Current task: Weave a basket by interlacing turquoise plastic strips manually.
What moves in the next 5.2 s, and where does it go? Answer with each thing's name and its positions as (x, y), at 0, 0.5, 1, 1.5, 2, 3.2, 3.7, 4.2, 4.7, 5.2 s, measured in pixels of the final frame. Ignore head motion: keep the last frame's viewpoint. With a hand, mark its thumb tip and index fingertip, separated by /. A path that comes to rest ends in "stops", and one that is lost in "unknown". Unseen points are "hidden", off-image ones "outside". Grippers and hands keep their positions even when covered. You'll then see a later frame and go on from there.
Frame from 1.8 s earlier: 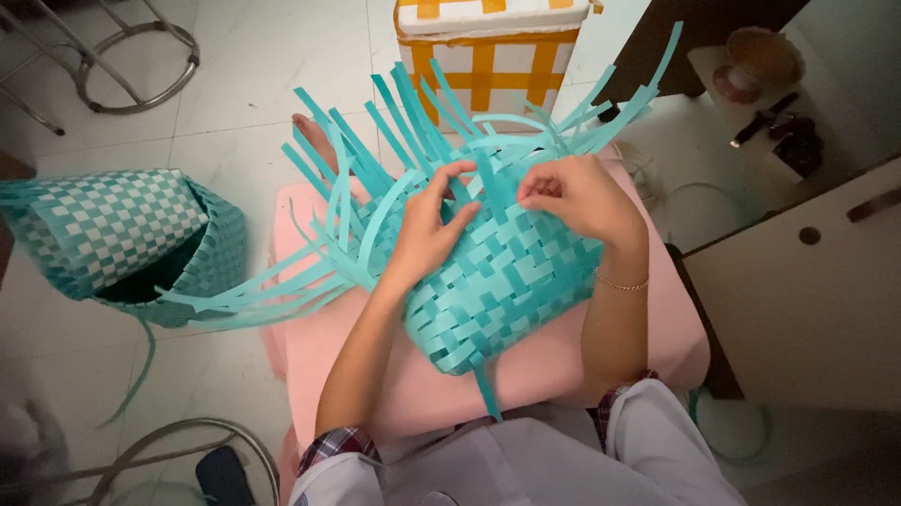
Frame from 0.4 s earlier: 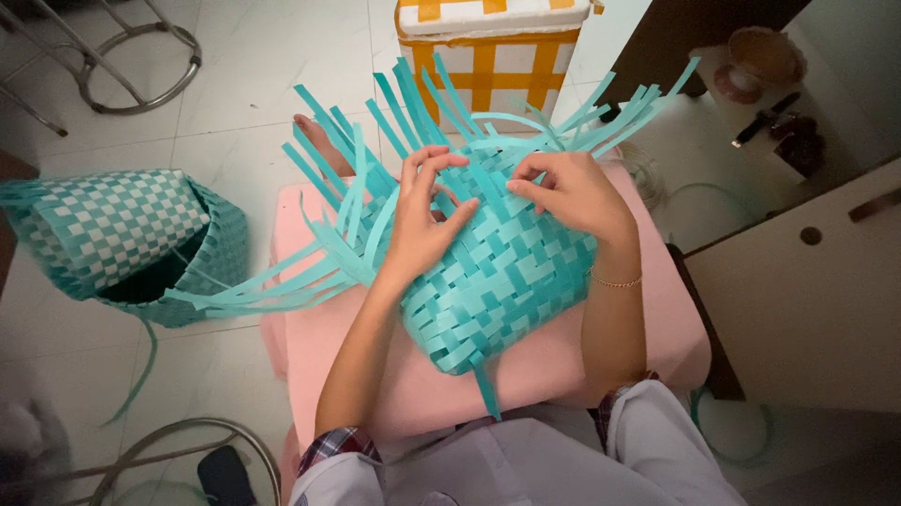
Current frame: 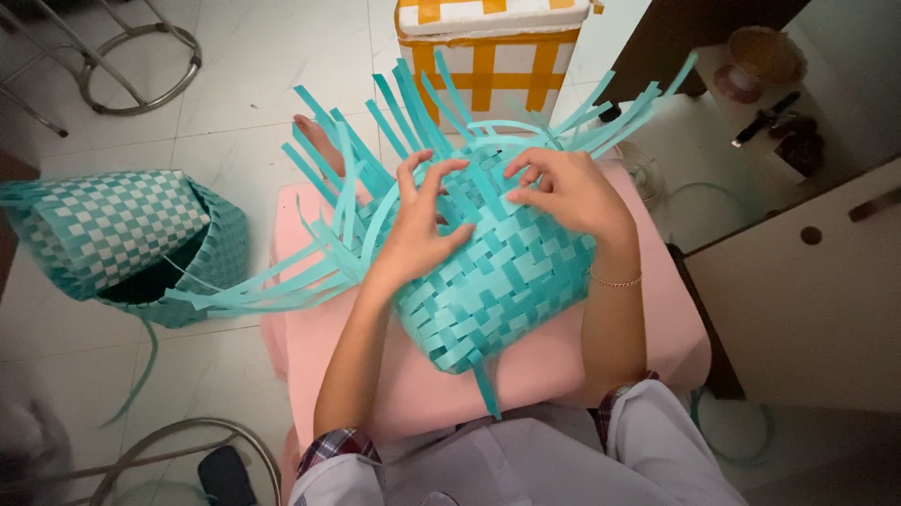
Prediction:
left hand: (468, 227)/(464, 164) (465, 192)/(448, 156) (463, 213)/(445, 162) (458, 223)/(436, 147) (468, 227)/(435, 154) (473, 205)/(460, 205) (470, 202)/(466, 201) (455, 202)/(461, 162) (433, 213)/(452, 182) (442, 243)/(457, 204)
right hand: (516, 195)/(511, 177) (497, 202)/(503, 164) (500, 203)/(511, 168) (474, 210)/(477, 161) (484, 209)/(489, 177) (512, 212)/(509, 202) (515, 210)/(514, 201) (505, 197)/(502, 199) stops

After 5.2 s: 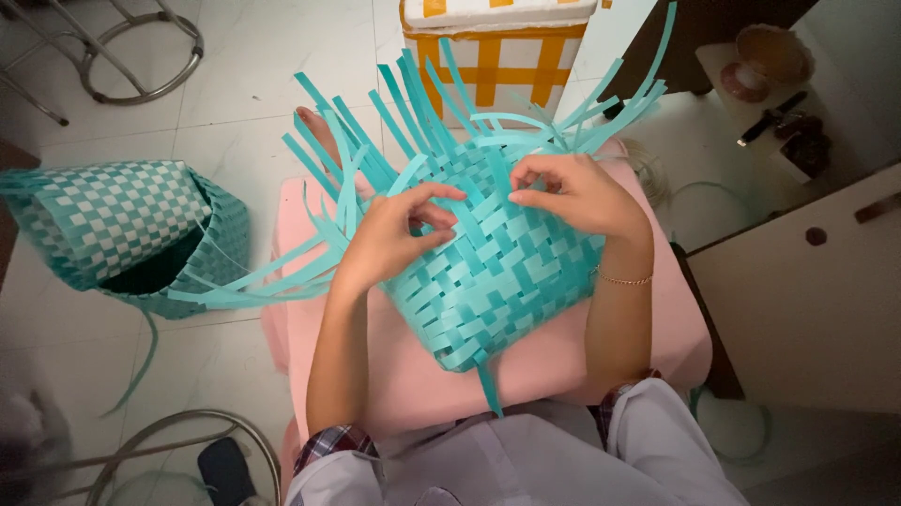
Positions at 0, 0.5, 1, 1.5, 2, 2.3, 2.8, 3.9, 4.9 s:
left hand: (447, 239)/(463, 199) (444, 235)/(445, 162) (450, 238)/(459, 226) (454, 242)/(461, 226) (454, 239)/(453, 228) (455, 241)/(455, 230) (457, 231)/(456, 222) (460, 213)/(449, 216) (464, 232)/(456, 241)
right hand: (510, 196)/(510, 195) (509, 210)/(523, 187) (508, 206)/(512, 184) (482, 200)/(505, 111) (475, 215)/(451, 207) (473, 212)/(437, 187) (474, 215)/(451, 182) (476, 226)/(481, 219) (502, 216)/(499, 193)

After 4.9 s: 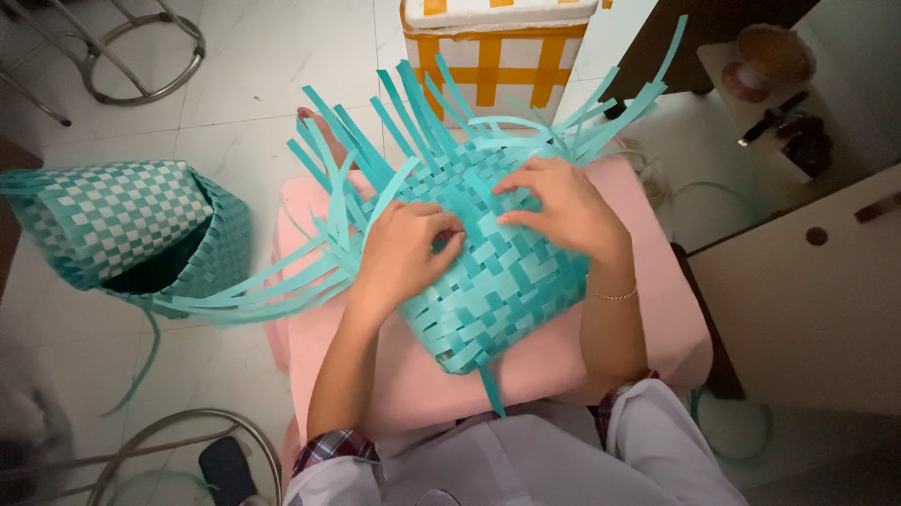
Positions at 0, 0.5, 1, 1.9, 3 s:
left hand: (464, 231)/(456, 240) (459, 230)/(449, 196) (470, 219)/(460, 165) (470, 214)/(488, 191) (489, 206)/(488, 203)
right hand: (502, 215)/(499, 192) (510, 226)/(511, 213) (511, 194)/(508, 176) (516, 202)/(514, 186) (521, 190)/(500, 144)

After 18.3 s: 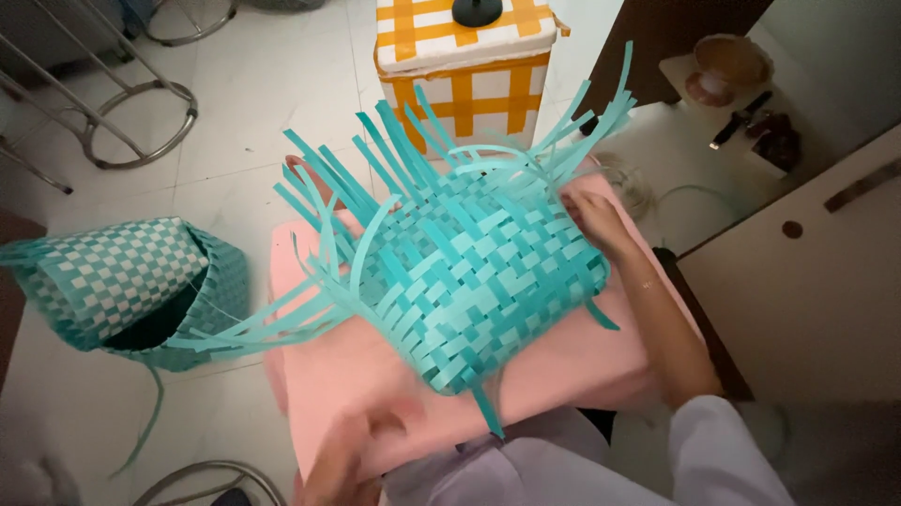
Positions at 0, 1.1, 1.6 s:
partly woven turquoise basket: (476, 274) (448, 268) (450, 266)
left hand: (382, 428)/(400, 398) (329, 281)/(249, 292) (329, 272)/(312, 255)
right hand: (567, 192)/(561, 196) (523, 190)/(524, 182) (525, 198)/(524, 191)

